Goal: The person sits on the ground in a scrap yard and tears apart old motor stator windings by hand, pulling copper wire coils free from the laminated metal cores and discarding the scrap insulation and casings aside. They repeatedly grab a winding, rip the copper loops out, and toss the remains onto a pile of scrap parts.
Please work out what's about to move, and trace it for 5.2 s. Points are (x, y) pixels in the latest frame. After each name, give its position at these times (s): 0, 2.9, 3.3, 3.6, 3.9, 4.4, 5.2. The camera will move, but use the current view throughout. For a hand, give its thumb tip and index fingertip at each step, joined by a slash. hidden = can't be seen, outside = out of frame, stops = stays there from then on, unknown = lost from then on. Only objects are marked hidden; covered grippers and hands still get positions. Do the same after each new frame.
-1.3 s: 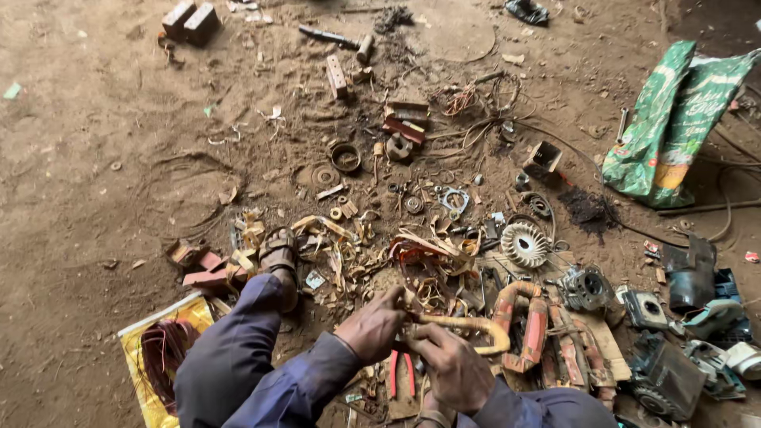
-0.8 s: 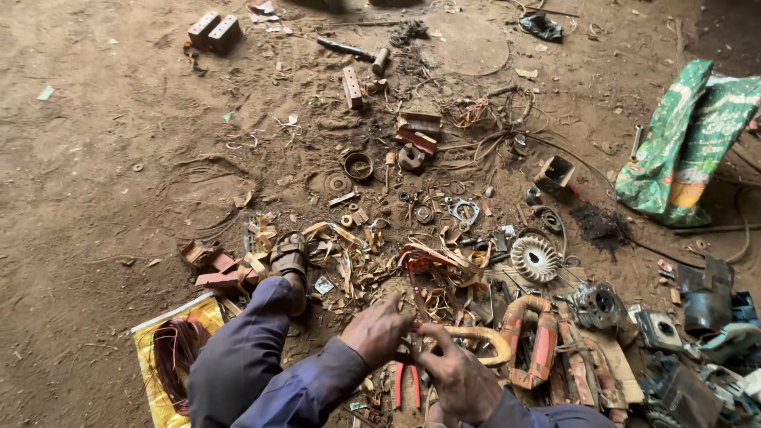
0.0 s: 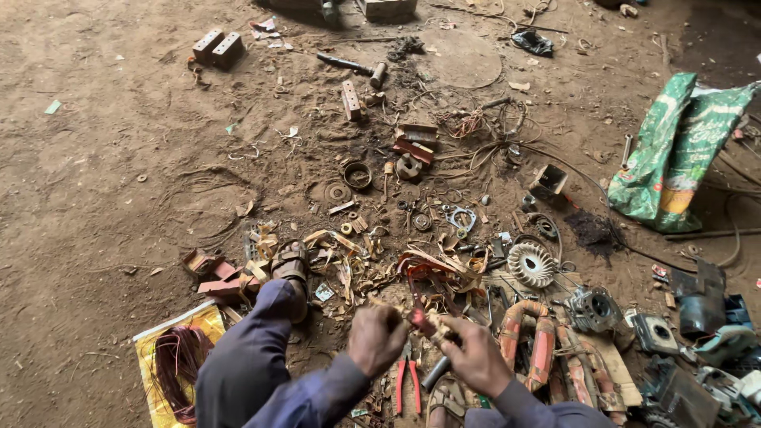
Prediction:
copper wire coil wrapped in yellowish tape: (438, 334) hidden (427, 330) (420, 314) (436, 311) (423, 336) (423, 335)
left hand: (409, 329)/(409, 332) (435, 339)/(429, 313) (406, 303)/(397, 292) (419, 313)/(419, 309) (409, 329)/(415, 319) (420, 337)/(425, 330) (426, 339)/(408, 308)
right hand: (444, 343)/(439, 317) (426, 327)/(419, 305) (445, 350)/(439, 338) (439, 335)/(438, 316) (448, 331)/(447, 315) (443, 351)/(432, 333) (429, 338)/(422, 320)

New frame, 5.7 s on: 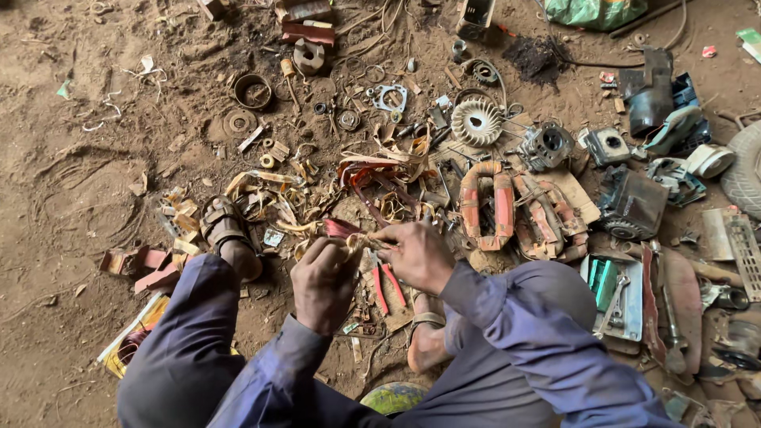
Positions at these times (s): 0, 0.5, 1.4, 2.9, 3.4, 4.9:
copper wire coil wrapped in yellowish tape: (363, 244) (363, 268) (370, 252) (367, 282) (365, 285) (384, 229)
left hand: (356, 250)/(345, 261) (361, 264)/(368, 263) (373, 250)/(369, 233) (347, 258)/(337, 265) (376, 260)/(392, 251) (357, 272)/(361, 285)
right hand: (391, 253)/(381, 243) (382, 281)/(369, 251) (379, 250)/(371, 246) (393, 296)/(373, 291) (381, 307)/(356, 294) (401, 230)/(398, 225)

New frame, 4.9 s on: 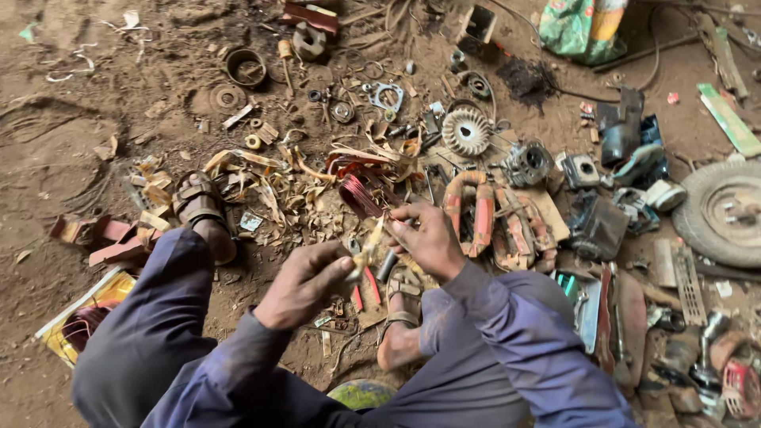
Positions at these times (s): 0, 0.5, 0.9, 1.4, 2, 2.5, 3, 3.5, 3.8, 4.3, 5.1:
copper wire coil wrapped in yellowish tape: (378, 222) (363, 232) (363, 242) (351, 238) (358, 265) (369, 259) (364, 256) (361, 235) (361, 237) (367, 247) (365, 229)
left hand: (349, 262)/(350, 276) (387, 251)/(378, 228) (386, 263)/(382, 243) (379, 262)/(374, 244) (357, 274)/(351, 260) (362, 245)/(352, 239) (352, 238)/(344, 188) (381, 257)/(371, 243) (369, 249)/(362, 244) (379, 253)/(372, 214) (372, 250)/(368, 231)
right hand: (393, 225)/(389, 220) (380, 232)/(382, 231) (370, 224)/(388, 223) (359, 248)/(363, 232) (377, 267)/(383, 275) (391, 276)/(387, 273) (383, 257)/(377, 242) (381, 239)/(370, 225) (387, 248)/(384, 225) (378, 257)/(376, 246) (382, 243)/(382, 232)

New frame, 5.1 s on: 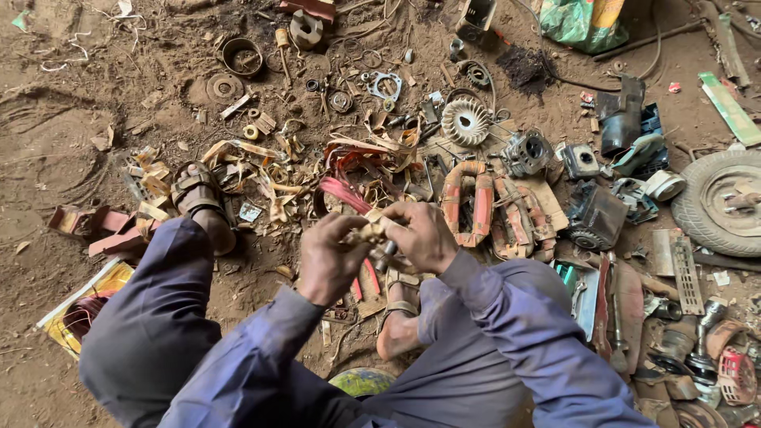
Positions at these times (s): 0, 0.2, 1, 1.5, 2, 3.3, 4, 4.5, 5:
copper wire coil wrapped in yellowish tape: (363, 218) (367, 229) (370, 238) (364, 225) (360, 227) (359, 213) (352, 236) (353, 222) (366, 227)
left hand: (369, 238)/(366, 219) (363, 232)/(358, 220) (342, 227)/(348, 200) (368, 235)/(358, 221) (373, 224)/(362, 199) (355, 207)/(354, 192) (368, 212)/(345, 174) (391, 236)/(357, 205) (370, 244)/(358, 208)
right hand: (380, 231)/(380, 220) (386, 239)/(389, 219) (374, 234)/(371, 219) (395, 235)/(386, 226) (379, 242)/(368, 215) (381, 242)/(370, 220) (393, 225)/(368, 198) (382, 214)/(383, 220) (390, 228)/(393, 192)

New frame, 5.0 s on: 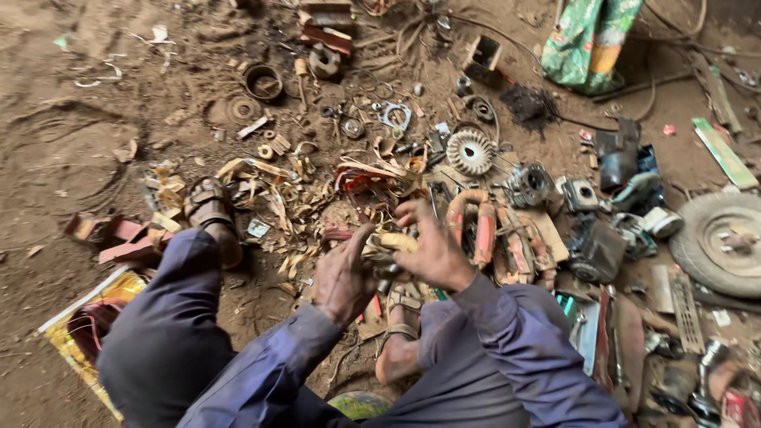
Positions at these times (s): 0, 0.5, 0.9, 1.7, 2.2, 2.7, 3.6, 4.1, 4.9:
copper wire coil wrapped in yellowish tape: (375, 247) (376, 244) (380, 261) (385, 247) (397, 251) (382, 245) (379, 257) (375, 235) (362, 231)
left hand: (377, 263)/(368, 228) (369, 230)/(369, 216) (384, 238)/(386, 235) (393, 231)/(395, 205) (408, 285)/(376, 225) (395, 220)/(399, 238) (378, 249)/(376, 228) (366, 238)/(373, 232) (352, 220)/(344, 188)
right hand: (398, 249)/(402, 215) (390, 262)/(391, 257) (394, 252)/(394, 241) (398, 264)/(386, 254) (392, 233)/(397, 226) (393, 261)/(388, 255) (391, 247)/(390, 248) (380, 210)/(376, 182) (350, 274)/(366, 186)

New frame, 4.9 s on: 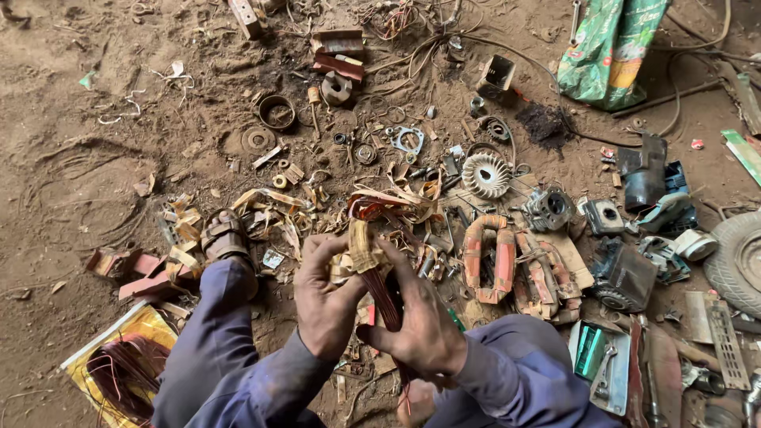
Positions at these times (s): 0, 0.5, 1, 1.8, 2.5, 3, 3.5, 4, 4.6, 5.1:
copper wire coil wrapped in yellowish tape: (378, 285) (338, 256) (391, 245) (360, 248) (381, 246) (371, 256) (379, 262) (375, 254) (379, 260) (385, 247)
left hand: (367, 274)/(359, 240) (346, 279)/(344, 245) (400, 254)/(393, 223) (328, 269)/(325, 236) (373, 280)/(369, 228) (387, 286)/(370, 239) (362, 253)/(358, 224) (315, 231)/(306, 210) (386, 276)/(394, 256) (389, 287)/(388, 226)
right hand: (366, 333)/(382, 236) (339, 319)/(367, 238) (356, 267)/(387, 224) (369, 295)/(383, 225) (381, 283)/(407, 227) (388, 288)/(387, 237) (367, 305)/(402, 220) (370, 304)/(387, 231) (373, 307)/(395, 234) (390, 284)/(402, 235)

